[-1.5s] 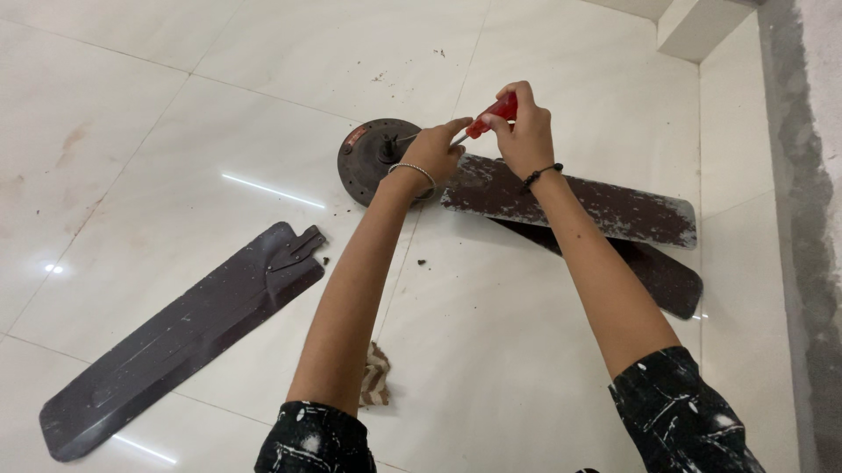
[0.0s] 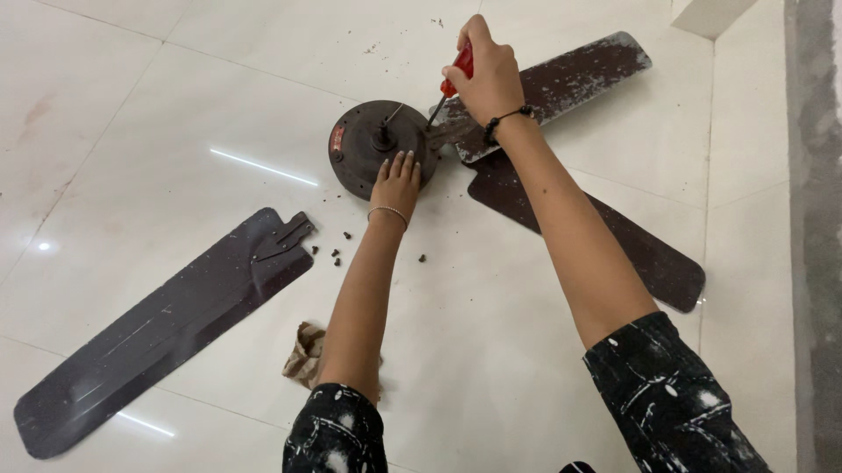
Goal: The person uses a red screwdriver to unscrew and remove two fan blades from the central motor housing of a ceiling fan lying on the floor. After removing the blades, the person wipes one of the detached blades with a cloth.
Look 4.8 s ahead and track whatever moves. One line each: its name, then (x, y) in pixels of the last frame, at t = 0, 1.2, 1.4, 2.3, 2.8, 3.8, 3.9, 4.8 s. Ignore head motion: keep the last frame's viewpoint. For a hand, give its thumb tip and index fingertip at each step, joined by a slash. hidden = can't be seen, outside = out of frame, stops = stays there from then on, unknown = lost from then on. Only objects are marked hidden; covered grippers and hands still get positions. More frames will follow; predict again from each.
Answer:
red-handled screwdriver: (450, 87) (486, 90) (487, 93) (478, 99) (470, 104) (468, 106) (472, 104) (477, 117)
round fan motor housing: (382, 150) (393, 129) (393, 129) (394, 138) stops
left hand: (408, 191)/(417, 158) (492, 101)/(488, 54) (497, 104)/(489, 79) (404, 193)/(418, 165) (394, 194)/(403, 177) (425, 194)/(435, 147) (403, 202)/(422, 170) (371, 209)/(403, 175)
right hand: (444, 66)/(464, 45) (500, 91)/(494, 81) (486, 74)/(505, 66) (498, 81)/(488, 73) (495, 95)/(488, 106) (471, 75)/(490, 75) (472, 74)/(494, 76) (509, 114)/(494, 101)

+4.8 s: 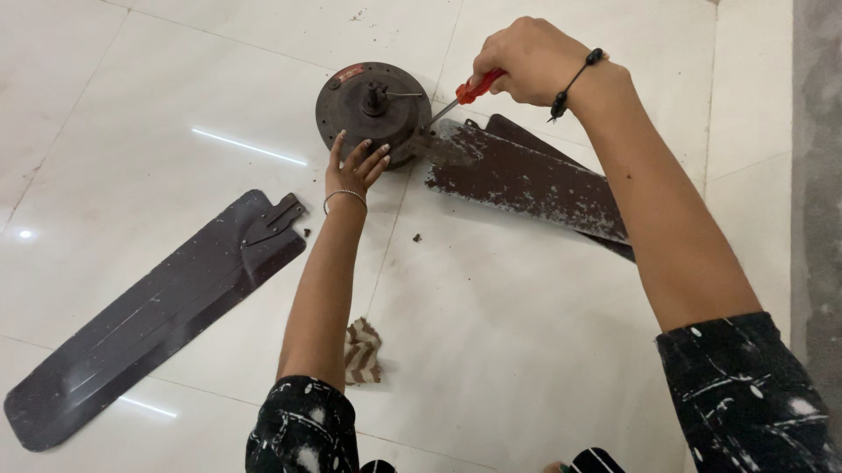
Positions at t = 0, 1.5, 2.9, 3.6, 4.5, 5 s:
red-handled screwdriver: (466, 93) (439, 80) (438, 86) (444, 94) (454, 89) (440, 103)
left hand: (356, 192)/(388, 156) (399, 162)/(397, 129) (447, 95)/(442, 62) (451, 104)/(444, 83) (452, 110)/(450, 86) (433, 117)/(434, 96)
right hand: (498, 89)/(482, 76) (465, 65)/(447, 51) (448, 81)/(436, 69) (449, 94)/(444, 89) (442, 91)/(454, 81) (465, 101)/(454, 93)

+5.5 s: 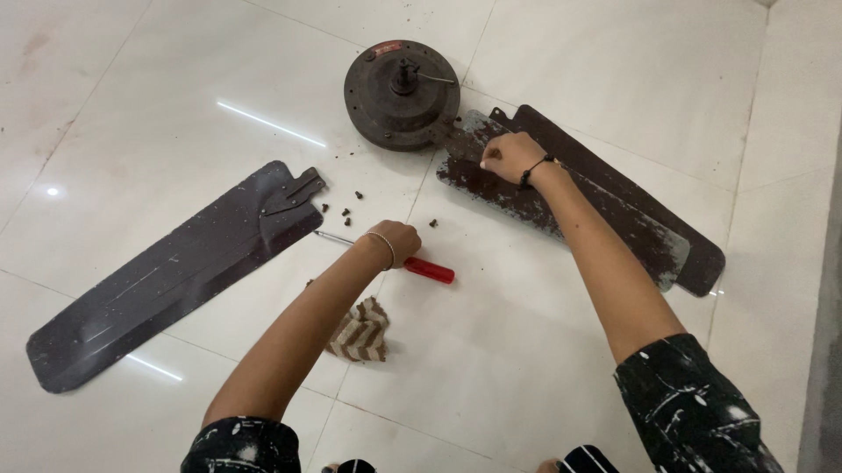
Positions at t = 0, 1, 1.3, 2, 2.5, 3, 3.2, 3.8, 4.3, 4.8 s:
brown fan blade with peeling paint: (553, 204) (531, 167) (540, 176) (569, 197) (587, 202) (597, 211) stops
brown and cream patterned cloth: (357, 331) (357, 331) (357, 331) (357, 331) (357, 331) (357, 331) (357, 331) (339, 323) (463, 202) (555, 182)
left hand: (403, 258)/(402, 252) (436, 194)/(426, 165) (433, 195)/(425, 167) (463, 199)/(448, 163) (468, 222)/(466, 185) (452, 215)/(462, 180) (420, 213)/(426, 198) (381, 239)/(380, 228) (460, 179)/(464, 192) (564, 188)/(548, 200)
right hand: (483, 165)/(485, 162) (437, 119)/(436, 114) (453, 187)/(450, 181) (484, 202)/(485, 195) (503, 189)/(503, 184) (483, 201)/(483, 196) (425, 229)/(431, 233) (365, 361)/(348, 352) (487, 200)/(488, 190) (561, 201)/(566, 168)

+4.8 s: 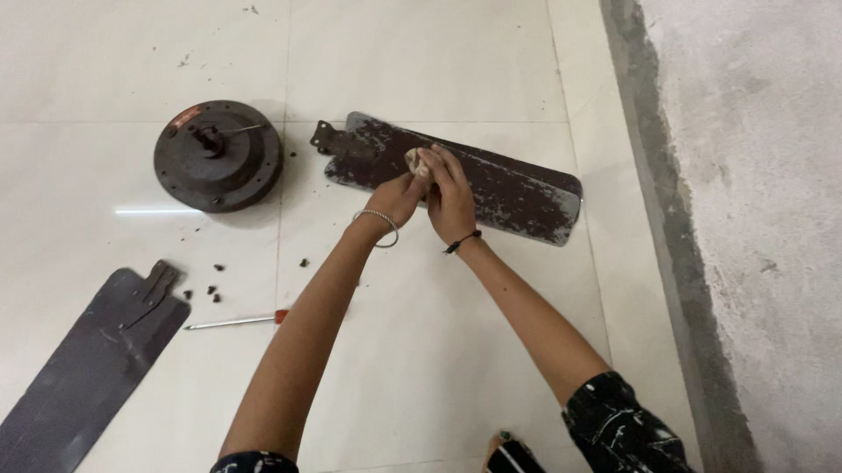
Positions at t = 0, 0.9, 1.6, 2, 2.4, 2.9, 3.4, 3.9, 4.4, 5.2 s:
brown fan blade with peeling paint: (476, 184) (422, 164) (429, 168) (442, 173) (448, 181) (434, 168) (425, 145) (414, 138) (417, 140) (426, 138)
brown and cream patterned cloth: (420, 164) (487, 180) (562, 179) (528, 185) (519, 184) (518, 183) (450, 154) (447, 146) (454, 148) (543, 147)
left hand: (427, 170)/(422, 183) (457, 240)/(440, 200) (420, 248)/(415, 207) (332, 195)/(318, 150) (327, 163)/(313, 162) (333, 148)/(337, 158) (334, 127)/(338, 139) (325, 129)/(327, 125) (333, 156)/(313, 137) (334, 165)/(314, 146)
right hand: (431, 182)/(420, 150) (463, 221)/(453, 200) (516, 188)/(545, 172) (508, 202)/(524, 177) (512, 215)/(529, 189) (514, 194)/(529, 181) (467, 175)/(465, 151) (436, 186)/(437, 159) (435, 195)/(437, 164) (521, 152)/(540, 131)

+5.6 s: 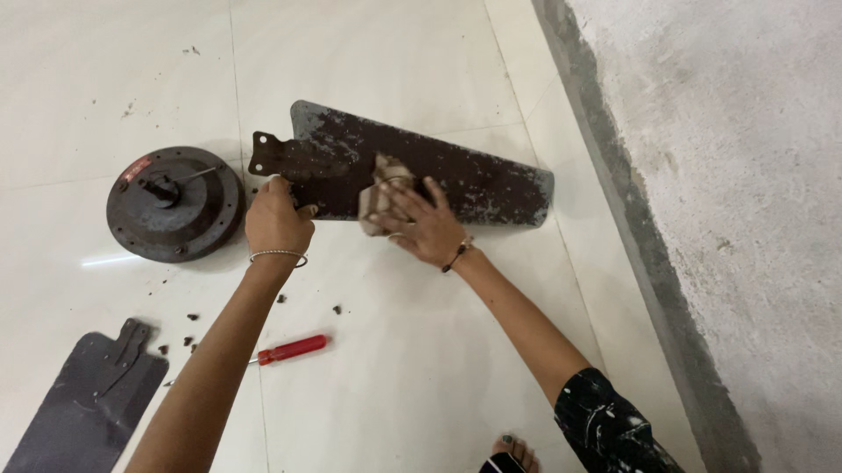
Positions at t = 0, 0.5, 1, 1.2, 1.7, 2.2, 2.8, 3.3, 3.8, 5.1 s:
brown fan blade with peeling paint: (410, 171) (411, 180) (405, 177) (403, 170) (403, 174) (405, 170) (402, 173) (390, 183) (352, 171) (377, 186)
brown and cream patterned cloth: (387, 196) (385, 187) (504, 196) (408, 198) (484, 174) (539, 171) (489, 158) (449, 182) (487, 249) (498, 182)
left hand: (311, 210)/(288, 192) (318, 212)/(294, 193) (319, 213)/(295, 195) (317, 213)/(297, 197) (315, 213)/(290, 194) (317, 211)/(290, 190) (315, 209)/(288, 193) (285, 203)/(279, 197) (245, 209)/(248, 207) (284, 217)/(278, 214)
right hand: (398, 230)/(389, 203) (375, 236)/(377, 197) (480, 198)/(507, 181) (395, 234)/(404, 206) (457, 186)/(480, 158) (515, 174)/(532, 154) (471, 179)/(481, 157) (450, 197)/(448, 181) (487, 239)/(490, 228) (483, 189)/(499, 173)

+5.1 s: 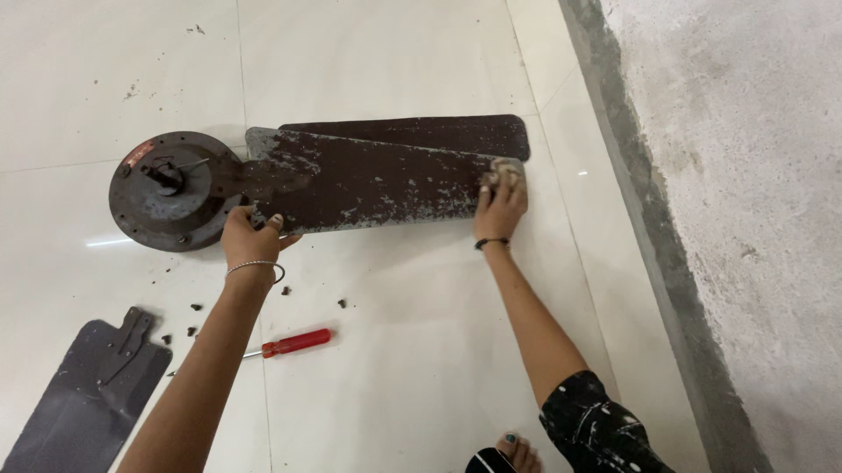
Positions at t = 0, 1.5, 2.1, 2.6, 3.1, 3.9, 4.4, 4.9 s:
brown fan blade with peeling paint: (375, 183) (380, 181) (395, 177) (403, 176) (379, 170) (387, 159) stops
brown and cream patterned cloth: (504, 177) (377, 160) (335, 135) (341, 122) (374, 134) (263, 131) (287, 146) (314, 126)
left hand: (278, 216)/(272, 212) (287, 223)/(275, 211) (298, 215)/(281, 205) (295, 206)/(276, 190) (293, 196)/(271, 178) (293, 181)/(272, 164) (287, 177)/(266, 158) (278, 172)/(261, 152)
right hand: (487, 184)/(504, 168) (371, 194)/(362, 165) (322, 163)/(310, 130) (336, 137)/(330, 98) (377, 139)/(375, 116) (284, 153)/(257, 136) (301, 158)/(275, 137) (333, 151)/(317, 125)

